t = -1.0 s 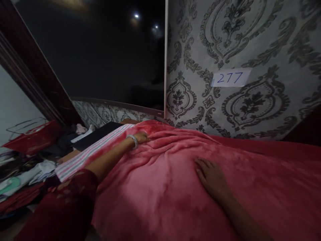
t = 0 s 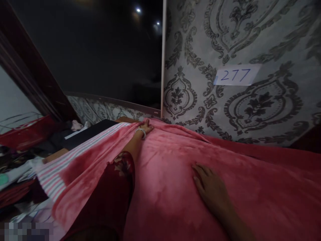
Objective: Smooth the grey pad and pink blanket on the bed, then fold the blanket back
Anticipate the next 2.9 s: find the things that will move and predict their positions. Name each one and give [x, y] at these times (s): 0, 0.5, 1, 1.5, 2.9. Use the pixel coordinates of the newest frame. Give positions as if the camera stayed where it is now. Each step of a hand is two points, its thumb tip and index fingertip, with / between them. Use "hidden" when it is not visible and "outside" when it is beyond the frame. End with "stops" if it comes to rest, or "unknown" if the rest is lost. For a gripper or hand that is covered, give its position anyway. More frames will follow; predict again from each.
pink fleece blanket: [231, 195] [227, 201] [224, 213] outside outside
right hand: [196, 175]/[191, 167] [197, 176]/[192, 168] [196, 177]/[194, 168] outside/[208, 231] outside

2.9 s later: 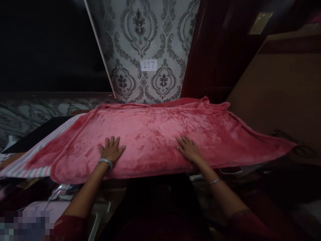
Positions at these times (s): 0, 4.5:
left hand: [125, 146]/[120, 137] [135, 145]/[134, 135]

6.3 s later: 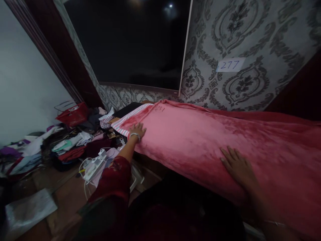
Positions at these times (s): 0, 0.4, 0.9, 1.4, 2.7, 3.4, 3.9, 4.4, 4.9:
pink fleece blanket: [228, 151] [233, 151] [220, 148] [212, 139] [223, 135] [213, 131] [220, 131] [213, 135] [218, 139]
left hand: [145, 128]/[143, 124] [162, 144]/[162, 136] [146, 131]/[143, 127] [209, 132]/[208, 125] [202, 133]/[202, 127] unknown
right hand: [223, 157]/[221, 149] [223, 157]/[221, 148] [219, 155]/[219, 145] [226, 150]/[227, 139] outside outside outside [231, 139]/[228, 131] [310, 139]/[308, 133]

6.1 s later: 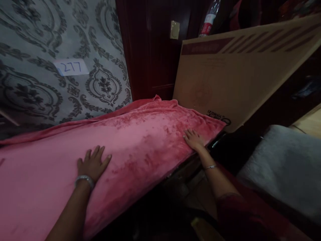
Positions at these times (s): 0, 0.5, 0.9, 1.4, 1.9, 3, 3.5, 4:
pink fleece blanket: [105, 151] [104, 155] [103, 162] [105, 167] [111, 174] [112, 185] [128, 165] [133, 159]
left hand: [107, 155]/[103, 147] [105, 166]/[105, 159] [119, 219]/[127, 197] [110, 232]/[126, 214] [107, 240]/[121, 225] outside outside outside
right hand: [182, 134]/[182, 130] [195, 149]/[197, 143] [193, 150]/[193, 154] [200, 154]/[202, 153] [197, 162]/[199, 159] unknown

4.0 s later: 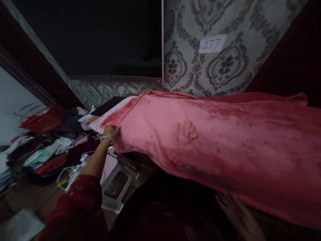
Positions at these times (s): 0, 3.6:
pink fleece blanket: [216, 141] [210, 116]
left hand: [120, 127]/[117, 130] [242, 141]/[248, 132]

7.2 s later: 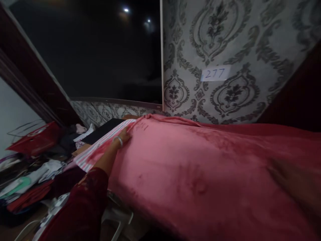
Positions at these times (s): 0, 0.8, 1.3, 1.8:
left hand: [132, 135]/[129, 128] [164, 141]/[164, 140] [163, 138]/[161, 140] [160, 132]/[160, 134]

